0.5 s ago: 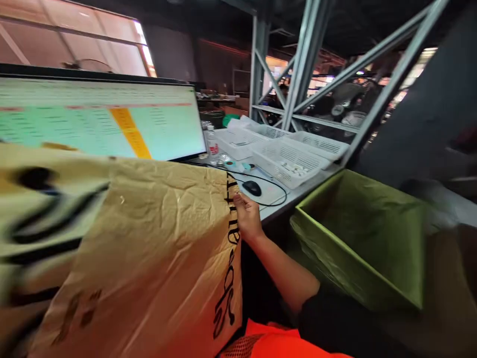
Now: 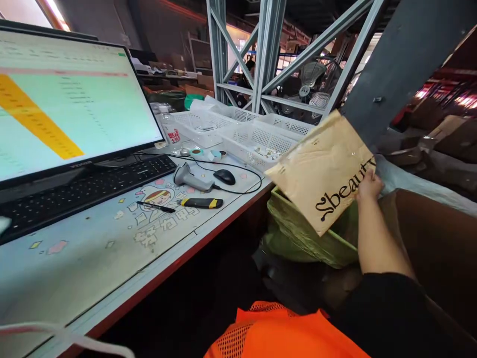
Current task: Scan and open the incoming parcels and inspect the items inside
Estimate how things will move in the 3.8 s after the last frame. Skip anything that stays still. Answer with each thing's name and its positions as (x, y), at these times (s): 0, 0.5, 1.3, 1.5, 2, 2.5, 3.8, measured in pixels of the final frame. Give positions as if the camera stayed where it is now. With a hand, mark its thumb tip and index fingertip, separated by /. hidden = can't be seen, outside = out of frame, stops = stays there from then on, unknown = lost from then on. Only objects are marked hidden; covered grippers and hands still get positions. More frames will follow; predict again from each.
white and yellow beauty pouch: hidden outside (46, 304) (21, 318) (12, 325) outside (31, 315)
gray handheld barcode scanner: (191, 179) (191, 179) (187, 181) (183, 179) (95, 272) (115, 207) (186, 179)
right hand: (371, 167)/(358, 173) (276, 167)/(275, 156) (192, 191)/(196, 175) (186, 191)/(193, 177) (122, 279)/(147, 258) (133, 227)/(161, 213) (172, 171)/(180, 166)

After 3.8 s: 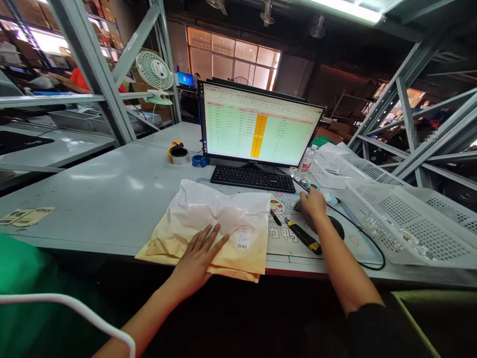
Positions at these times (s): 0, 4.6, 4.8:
gray handheld barcode scanner: (304, 205) (309, 213) (305, 209)
right hand: (299, 193)/(304, 191) (311, 218)/(313, 211) (306, 219)/(310, 211)

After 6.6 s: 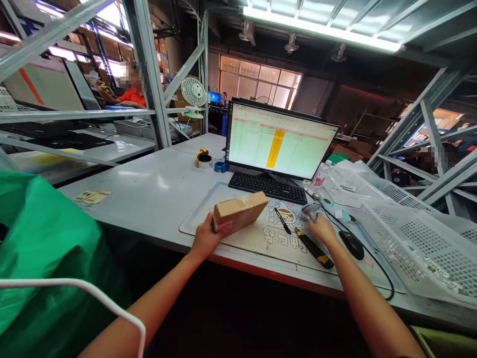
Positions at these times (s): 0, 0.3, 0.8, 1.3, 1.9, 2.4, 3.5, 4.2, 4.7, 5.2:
gray handheld barcode scanner: (312, 213) (311, 218) hidden hidden (314, 224) stops
black and yellow utility knife: (314, 249) (314, 249) (314, 249) (314, 249) (314, 249) (330, 248) (283, 237) (274, 230) (281, 242) (282, 238)
small brown cardboard box: (241, 212) (234, 210) (232, 210) (234, 209) (241, 209) (238, 227) (247, 207) (241, 220) (240, 219) (229, 232)
left hand: (229, 226)/(221, 217) (226, 221)/(218, 217) (226, 221)/(218, 216) (227, 220)/(219, 215) (230, 226)/(224, 214) (226, 244)/(232, 230) (236, 214)/(226, 211) (237, 206)/(237, 199) (237, 205)/(236, 199) (228, 221)/(223, 210)
right hand: (308, 221)/(313, 219) (310, 216)/(316, 215) (290, 202)/(288, 198) (287, 202)/(288, 198) (282, 221)/(280, 212) (298, 231)/(298, 227) (281, 224)/(277, 223) (265, 217)/(262, 209) (268, 229)/(262, 220) (275, 220)/(272, 212)

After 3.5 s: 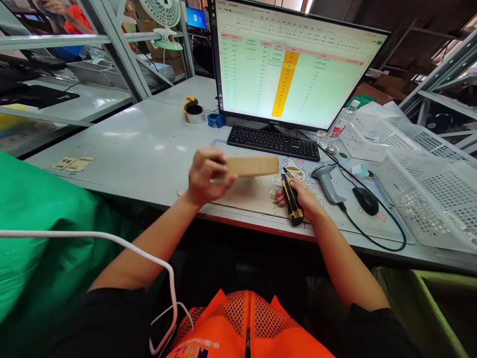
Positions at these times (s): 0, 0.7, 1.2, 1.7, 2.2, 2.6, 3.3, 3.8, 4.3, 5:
black and yellow utility knife: (291, 200) (281, 191) (291, 204) (296, 203) (294, 205) (281, 212) (272, 195) (205, 193) (294, 201) (306, 211)
small brown cardboard box: (247, 167) (243, 181) (242, 180) (231, 194) (234, 190) (233, 192) stops
left hand: (235, 177)/(223, 173) (238, 166)/(237, 158) (237, 165)/(236, 158) (228, 184)/(221, 172) (231, 172)/(217, 164) (224, 176)/(222, 165) (232, 207)/(229, 196) (236, 213)/(238, 208) (233, 197)/(237, 192) (235, 189)/(241, 180)
right hand: (288, 184)/(283, 184) (270, 177)/(266, 168) (273, 190)/(266, 180) (281, 180)/(278, 171) (277, 184)/(275, 174) (268, 194)/(262, 183) (267, 186)/(261, 172) (226, 188)/(222, 188) (299, 199)/(291, 190) (233, 217)/(231, 205)

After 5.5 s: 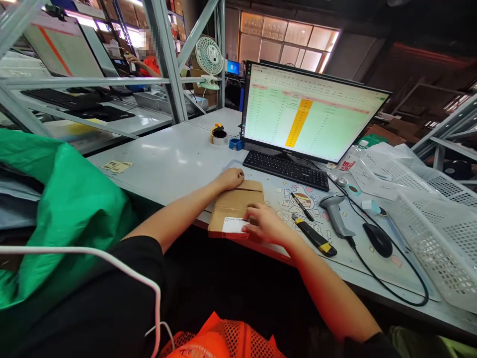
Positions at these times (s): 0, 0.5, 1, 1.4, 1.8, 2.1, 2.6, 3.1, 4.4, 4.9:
small brown cardboard box: (237, 209) (237, 212) (237, 217) (237, 217) (239, 226) (238, 220) (237, 219) (250, 215) outside hidden
left hand: (243, 176)/(244, 178) (240, 175)/(240, 177) (251, 190)/(254, 183) (261, 211)/(265, 195) (259, 208)/(256, 207) (242, 217)/(238, 222) (216, 216)/(210, 209) (232, 223)/(223, 209) unknown
right hand: (243, 229)/(243, 220) (238, 233)/(245, 217) (234, 223)/(249, 225) (234, 240)/(253, 248) (257, 234)/(261, 244) (250, 221)/(246, 221) (231, 226)/(239, 217) unknown

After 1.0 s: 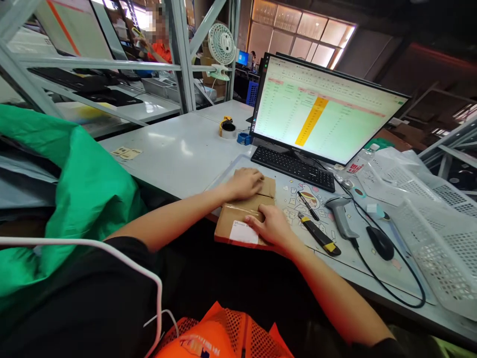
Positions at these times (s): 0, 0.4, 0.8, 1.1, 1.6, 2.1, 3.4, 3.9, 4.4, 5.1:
gray handheld barcode scanner: (341, 216) (341, 216) (341, 216) (341, 216) (341, 216) (341, 216) (341, 216) (341, 216) (341, 216) (342, 202)
small brown cardboard box: (246, 211) (247, 210) (249, 219) (249, 214) (247, 212) (260, 210) outside hidden hidden hidden
flat cream product box: hidden hidden hidden hidden (240, 215) (240, 215) hidden hidden (271, 187) (281, 205)
left hand: (261, 185)/(263, 179) (270, 206)/(273, 191) (270, 203)/(266, 202) (255, 211)/(249, 216) (227, 208)/(221, 202) (242, 216)/(233, 202) unknown
right hand: (244, 217)/(258, 219) (246, 233)/(264, 241) (269, 229)/(271, 238) (259, 215)/(256, 215) (241, 219)/(248, 211) unknown

